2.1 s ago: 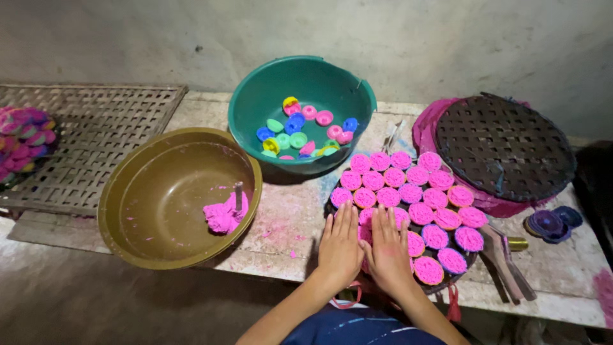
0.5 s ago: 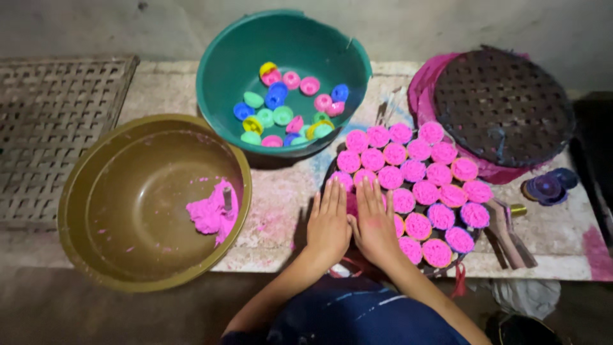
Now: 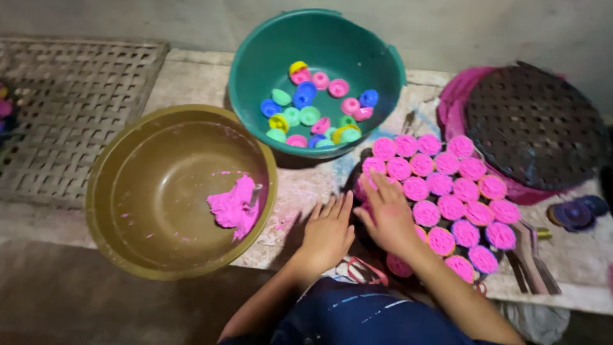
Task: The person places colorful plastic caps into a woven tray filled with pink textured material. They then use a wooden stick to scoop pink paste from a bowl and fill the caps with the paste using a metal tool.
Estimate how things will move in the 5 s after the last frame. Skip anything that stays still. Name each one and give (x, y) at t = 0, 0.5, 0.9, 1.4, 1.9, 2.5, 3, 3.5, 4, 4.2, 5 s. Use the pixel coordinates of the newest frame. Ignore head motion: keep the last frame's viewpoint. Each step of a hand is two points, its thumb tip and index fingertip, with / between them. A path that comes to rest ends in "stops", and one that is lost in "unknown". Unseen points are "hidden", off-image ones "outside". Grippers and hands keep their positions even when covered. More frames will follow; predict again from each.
yellow plastic cap: hidden hidden hidden hidden hidden (451, 169) (404, 205) (389, 217) stops
yellow plastic cap: hidden hidden hidden hidden hidden hidden hidden hidden (422, 153) (426, 165) (426, 165)
yellow plastic cap: hidden hidden hidden (362, 94) (399, 116) (466, 156) (413, 198) (403, 182) (416, 151) (418, 150) (442, 162)
yellow plastic cap: hidden hidden hidden hidden (365, 116) (389, 210) (331, 205) (338, 213) (328, 206) (337, 202) (394, 178)
mint green plastic cap: hidden hidden hidden (353, 84) (416, 143) (407, 198) (348, 214) (348, 216) (342, 215) (353, 212) (441, 188)
left hand: (352, 229)/(347, 191) (269, 149)/(284, 125) (288, 135)/(301, 108) (293, 141)/(295, 130) (358, 112)/(364, 103) (382, 201)/(394, 190) (334, 212)/(336, 192) (341, 220)/(348, 203) (330, 214)/(333, 197) (339, 210)/(342, 192) (390, 171)/(395, 165)
right hand: (356, 210)/(363, 175) (334, 138)/(331, 124) (342, 161)/(338, 144) (361, 91)/(354, 95) (410, 109)/(395, 107) (479, 164)/(464, 144) (419, 196)/(411, 186) (405, 180)/(403, 173) (422, 147)/(423, 143) (429, 148)/(430, 143) (428, 181)/(427, 177)

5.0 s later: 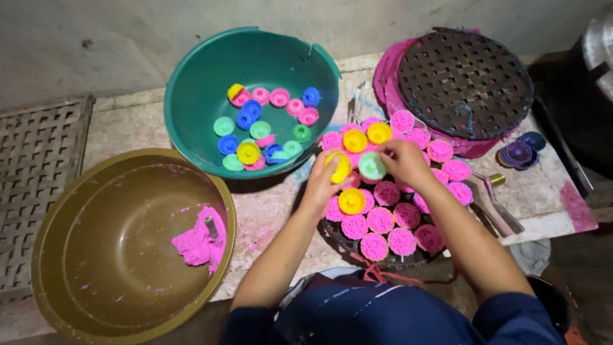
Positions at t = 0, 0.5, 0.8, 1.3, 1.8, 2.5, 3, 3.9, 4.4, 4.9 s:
yellow plastic cap: (355, 141) (355, 141) (355, 141) (355, 141) (355, 141) (355, 141) (343, 155) hidden hidden (351, 157)
yellow plastic cap: (379, 133) (379, 133) (379, 133) (379, 133) (379, 133) (373, 144) (373, 138) stops
yellow plastic cap: (337, 167) (357, 162) (365, 163) (369, 175) stops
mint green plastic cap: (373, 166) (380, 195) stops
blue plastic cap: hidden hidden hidden hidden hidden hidden hidden hidden (280, 129) (385, 142)
pink plastic cap: hidden hidden hidden hidden hidden hidden hidden hidden (273, 113) (390, 115)
yellow plastic cap: (248, 152) (248, 152) (248, 152) (248, 152) (248, 152) (248, 152) (248, 152) (248, 152) (253, 151) (258, 109)
left hand: (337, 160)/(341, 153) (345, 156)/(351, 151) (329, 186)/(327, 177) (313, 213)/(309, 195) (331, 236)/(322, 215) (319, 164)/(321, 154) (322, 157)/(324, 156) (255, 141)/(255, 122) (256, 162)/(261, 153) (258, 119)/(264, 100)
right hand: (376, 159)/(375, 155) (365, 158)/(364, 151) (376, 159)/(376, 148) (474, 245)/(465, 238) (479, 239)/(472, 229) (370, 156)/(375, 129) (346, 168)/(347, 140) (271, 154)/(257, 139) (270, 119)/(266, 115) (393, 134)/(397, 123)

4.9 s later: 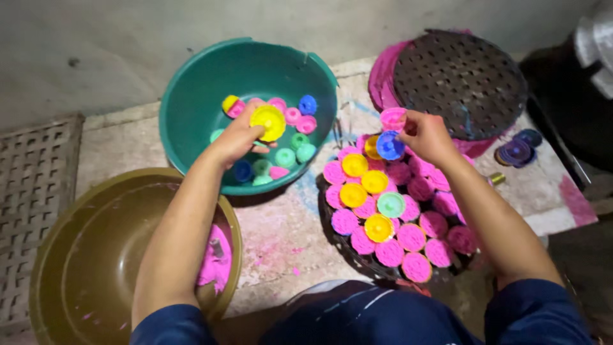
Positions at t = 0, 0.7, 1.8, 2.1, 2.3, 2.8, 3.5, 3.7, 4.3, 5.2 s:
blue plastic cap: (390, 146) (392, 166) stops
pink plastic cap: (394, 119) (407, 141) stops
yellow plastic cap: (267, 123) (365, 150) (431, 149) (431, 142) stops
pink plastic cap: hidden hidden hidden hidden hidden hidden hidden hidden (377, 164) (348, 223)
pink plastic cap: hidden hidden hidden hidden hidden hidden hidden hidden (384, 158) (405, 239)
mint green plastic cap: hidden hidden hidden hidden hidden hidden hidden hidden (313, 134) (332, 224)
blue plastic cap: hidden hidden hidden hidden hidden hidden hidden hidden (298, 116) (320, 203)
blue plastic cap: hidden hidden hidden hidden hidden hidden hidden hidden (298, 103) (319, 218)
left hand: (264, 131)/(269, 112) (359, 155)/(366, 143) (394, 181)/(402, 158) (393, 168)/(397, 141) (353, 120)/(353, 98) (265, 129)/(252, 100) (262, 127)/(262, 107) (262, 130)/(261, 118) (305, 131)/(302, 103) (328, 219)/(323, 190)
right hand: (400, 138)/(403, 127) (412, 154)/(407, 145) (443, 146)/(443, 139) (419, 169)/(420, 160) (418, 163)/(419, 158) (318, 122)/(313, 114) (268, 93)/(263, 76) (253, 96)/(251, 84) (381, 180)/(374, 141) (403, 260)/(400, 221)

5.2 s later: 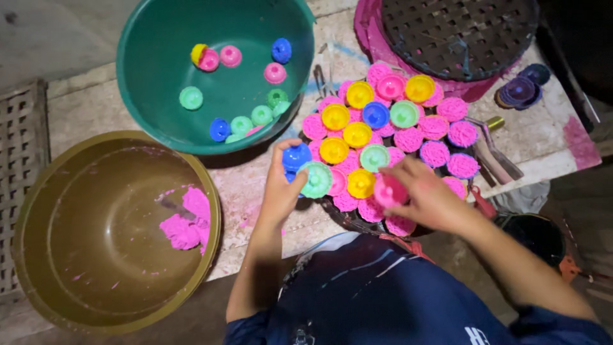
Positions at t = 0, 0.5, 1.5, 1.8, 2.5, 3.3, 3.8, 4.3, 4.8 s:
pink plastic cap: (390, 191) (387, 209) stops
mint green plastic cap: (314, 179) (403, 180) stops
blue plastic cap: (296, 157) (393, 149) (405, 150) stops
blue plastic cap: (292, 172) (322, 162) (375, 143) (424, 151) (432, 163) stops
dark green plastic cap: (277, 98) (277, 98) (277, 98) (277, 98) (277, 98) (261, 84) (259, 77) (257, 68) (254, 55)
blue plastic cap: (220, 129) (220, 129) (220, 129) (220, 129) (220, 129) (219, 124) (220, 108) (221, 85) (223, 53)
left hand: (306, 174)/(298, 143) (406, 169)/(406, 138) (373, 136)/(381, 115) (421, 139)/(431, 120) (356, 121)/(340, 73) (215, 130)/(218, 119) (202, 84)/(199, 74) (207, 92)/(204, 74) (240, 74)/(227, 37)
right hand: (384, 211)/(381, 172) (416, 173)/(413, 167) (427, 169)/(416, 157) (438, 153)/(436, 141) (389, 101)/(387, 88) (264, 90)/(253, 76) (256, 111)/(240, 93) (228, 122)/(212, 124) (257, 48)/(248, 30)

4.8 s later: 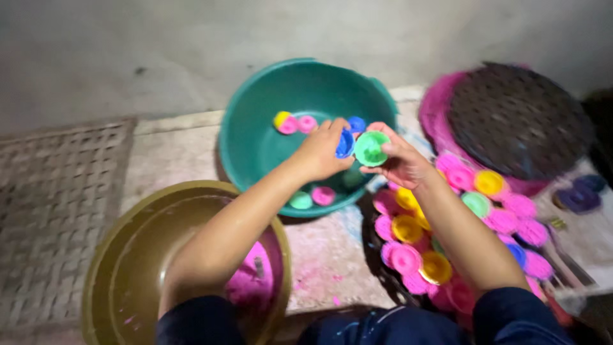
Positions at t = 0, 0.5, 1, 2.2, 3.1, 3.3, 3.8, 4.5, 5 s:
dark green plastic cap: (372, 150) (546, 296) (503, 331) stops
mint green plastic cap: hidden hidden (543, 323) (528, 313) stops
mint green plastic cap: (372, 148) (556, 293) (548, 320) (544, 267) stops
blue plastic cap: (344, 144) (513, 244) (479, 286) (525, 225) (523, 211) (521, 211) (521, 203) stops
mint green plastic cap: hidden hidden hidden (510, 237) (513, 233) (511, 237) (506, 229) (499, 221) hidden
left hand: (349, 161)/(346, 129) (516, 271)/(539, 227) (496, 309)/(496, 266) (527, 258)/(536, 221) (511, 231)/(510, 224) (513, 228)/(510, 226) (487, 227)/(488, 219) (488, 225)/(490, 221) (420, 296)/(424, 283)
right hand: (382, 148)/(371, 130) (563, 289)/(559, 283) (564, 321)/(566, 313) (540, 228)/(539, 218) (542, 211)/(541, 205) (540, 212)/(539, 206) (517, 242)/(522, 232) (513, 233)/(512, 226) (512, 238)/(505, 222)

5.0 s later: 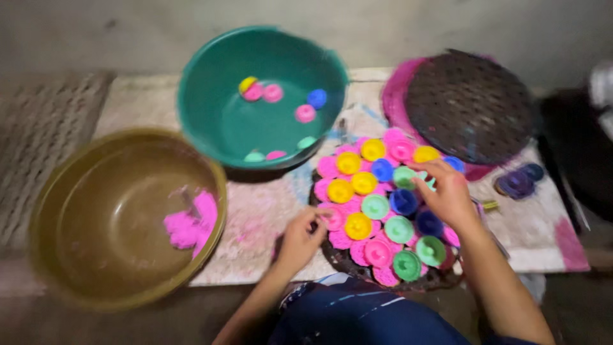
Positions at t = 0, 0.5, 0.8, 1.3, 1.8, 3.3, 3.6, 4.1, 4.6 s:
metal press with brass nozzle: (484, 216) (484, 216) (484, 216) (484, 216) (503, 238) (111, 272) (99, 248) (102, 247) (99, 236)
wooden stick: (189, 203) (189, 203) (189, 203) (189, 203) (189, 203) (189, 203) (220, 203) (214, 197) (212, 213)
left hand: (326, 223)/(331, 212) (207, 284)/(202, 272) (118, 306)/(112, 300) (276, 271)/(277, 268) (373, 279)/(379, 273) (122, 289)/(138, 262) (119, 234)/(108, 228) (117, 228)/(94, 219) (117, 220)/(85, 207)
right hand: (414, 182)/(412, 167) (274, 226)/(260, 215) (270, 250)/(260, 235) (504, 275)/(512, 264) (506, 263)/(528, 242) (165, 178)/(115, 179) (227, 195)/(230, 194) (227, 196)/(221, 191) (222, 206)/(228, 205)

